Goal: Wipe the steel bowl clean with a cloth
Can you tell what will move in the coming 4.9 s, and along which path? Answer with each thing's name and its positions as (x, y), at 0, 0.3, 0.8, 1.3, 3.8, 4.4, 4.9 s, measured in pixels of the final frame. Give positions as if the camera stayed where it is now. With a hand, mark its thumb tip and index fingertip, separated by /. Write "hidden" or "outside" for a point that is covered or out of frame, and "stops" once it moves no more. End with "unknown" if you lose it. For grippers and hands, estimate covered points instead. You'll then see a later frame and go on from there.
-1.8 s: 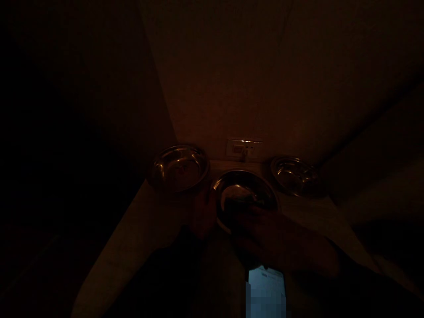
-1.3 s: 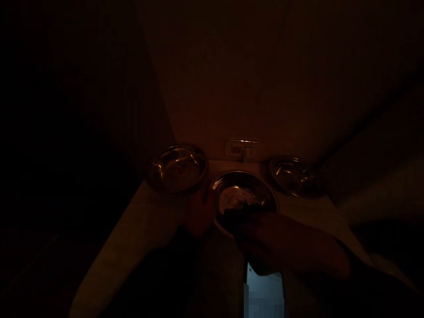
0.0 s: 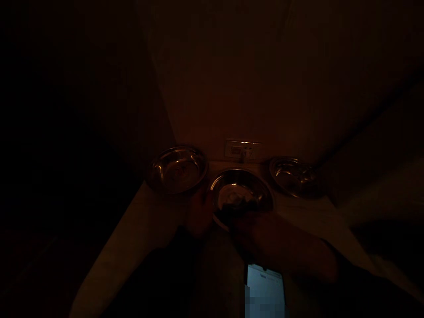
round steel bowl: (240, 201) (243, 203) (243, 203) (243, 204) (241, 207) stops
dark cloth: (237, 215) (235, 212) (235, 212) (234, 213) hidden (242, 206) (236, 220)
right hand: (234, 236)/(233, 234) (223, 232)/(221, 225) (224, 237)/(221, 226) (225, 239)/(222, 231) unknown

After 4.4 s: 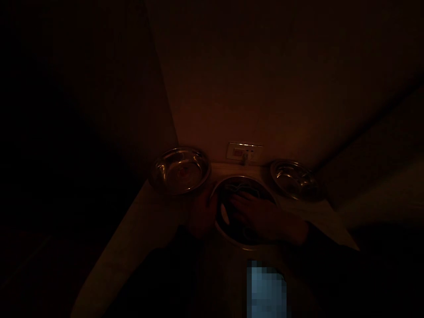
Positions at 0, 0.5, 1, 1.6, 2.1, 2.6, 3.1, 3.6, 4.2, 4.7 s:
round steel bowl: (244, 211) (243, 211) (245, 211) (244, 209) (242, 208) (240, 204) (242, 207) (243, 210) stops
dark cloth: (244, 208) (238, 221) (252, 207) (250, 224) (252, 219) (235, 199) (252, 200) (269, 209) (274, 274) (309, 239)
left hand: (217, 193)/(219, 183) (215, 193)/(216, 184) (218, 194)/(221, 182) (215, 191)/(217, 183) (214, 191)/(215, 182) (210, 191)/(212, 179) (218, 191)/(216, 181) (278, 251)/(264, 207) (276, 272)/(269, 240) (226, 234)/(226, 213)
right hand: (236, 215)/(228, 201) (232, 232)/(218, 224) (249, 213)/(240, 204) (248, 241)/(232, 239) (257, 230)/(248, 225) (229, 218)/(212, 207) (265, 192)/(251, 184) (280, 187)/(268, 171) (277, 282)/(261, 216) (333, 231)/(317, 208)

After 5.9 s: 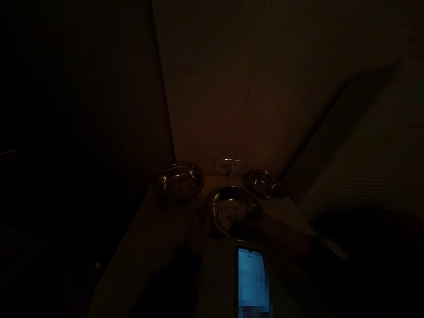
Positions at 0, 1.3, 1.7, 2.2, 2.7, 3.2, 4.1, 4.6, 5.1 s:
dark cloth: (244, 228) (236, 226) (232, 189) (212, 200) (210, 199) (213, 194) (208, 212) (212, 219) (224, 231)
left hand: (211, 209)/(210, 203) (215, 210)/(219, 206) (213, 212)/(214, 206) (212, 211)/(212, 206) (211, 211)/(211, 206) (212, 211)/(211, 206) (199, 207)/(210, 205) (202, 209)/(213, 209) (211, 210)/(209, 203)
right hand: (247, 233)/(233, 226) (233, 227)/(225, 224) (232, 188)/(229, 181) (211, 203)/(205, 199) (210, 204)/(203, 199) (209, 194)/(208, 195) (208, 220)/(201, 208) (215, 223)/(204, 210) (227, 238)/(214, 235)

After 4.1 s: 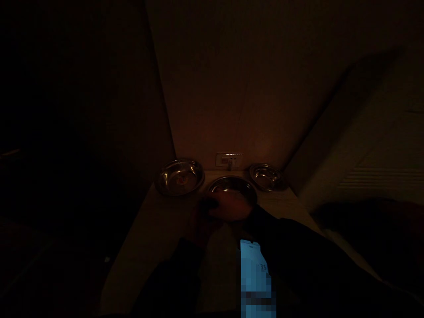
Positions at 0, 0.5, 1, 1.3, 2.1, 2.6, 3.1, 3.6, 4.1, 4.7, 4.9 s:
dark cloth: (209, 206) (213, 212) (225, 223) (246, 217) (250, 201) (256, 197) (237, 188) (220, 180) (238, 192) (225, 212) (234, 197)
left hand: (200, 202)/(211, 199) (203, 203)/(214, 203) (212, 204)/(210, 197) (211, 202)/(212, 199) (205, 198)/(208, 198) (205, 198)/(209, 201) (205, 198)/(211, 203) (209, 200)/(211, 195) stops
right hand: (210, 213)/(202, 202) (216, 215)/(205, 204) (228, 230)/(216, 227) (247, 234)/(233, 234) (255, 221)/(239, 214) (259, 203)/(245, 197) unknown

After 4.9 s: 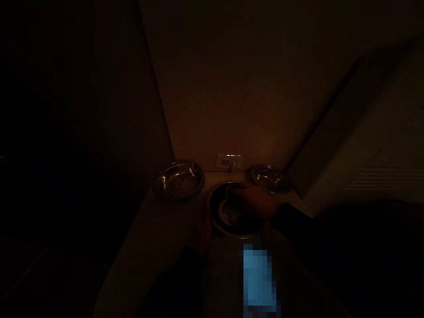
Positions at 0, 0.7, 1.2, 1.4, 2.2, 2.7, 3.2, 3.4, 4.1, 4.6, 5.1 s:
round steel bowl: (236, 209) (234, 207) (233, 207) (233, 211) (234, 209) (233, 207) (237, 209) (234, 204) (231, 194) stops
dark cloth: (235, 201) (216, 197) (219, 202) (229, 222) (236, 214) (223, 214) (251, 204) (277, 216) (286, 212) (298, 216) (302, 211)
left hand: (210, 205)/(212, 198) (209, 205)/(210, 198) (209, 205)/(211, 198) (207, 206)/(209, 201) (209, 205)/(211, 198) (209, 205)/(209, 198) (214, 205)/(211, 196) (213, 202)/(212, 196) (210, 202)/(206, 196) (302, 216)/(288, 192) (294, 193)/(285, 188)
right hand: (238, 202)/(228, 200) (221, 199)/(211, 193) (222, 206)/(211, 199) (233, 224)/(222, 225) (235, 221)/(232, 217) (227, 218)/(216, 216) (255, 205)/(248, 206) (277, 212)/(264, 204) (292, 205)/(287, 196) (312, 210)/(299, 200) (316, 194)/(303, 185)

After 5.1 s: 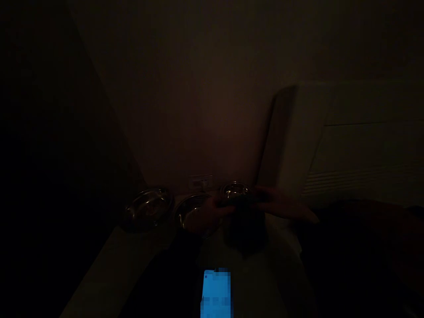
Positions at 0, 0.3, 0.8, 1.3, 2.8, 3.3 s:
dark cloth: (244, 224) (245, 210) (240, 192) (228, 194) (234, 209) (239, 217)
left hand: (236, 208)/(234, 204) (227, 190)/(224, 185) (220, 188)/(220, 184) (227, 189)/(221, 174) (197, 213)/(199, 212) (201, 240)/(201, 228)
right hand: (251, 207)/(245, 199) (256, 195)/(252, 187) (246, 174)/(248, 174) (225, 174)/(224, 175) (243, 187)/(240, 188) (247, 196)/(247, 193)

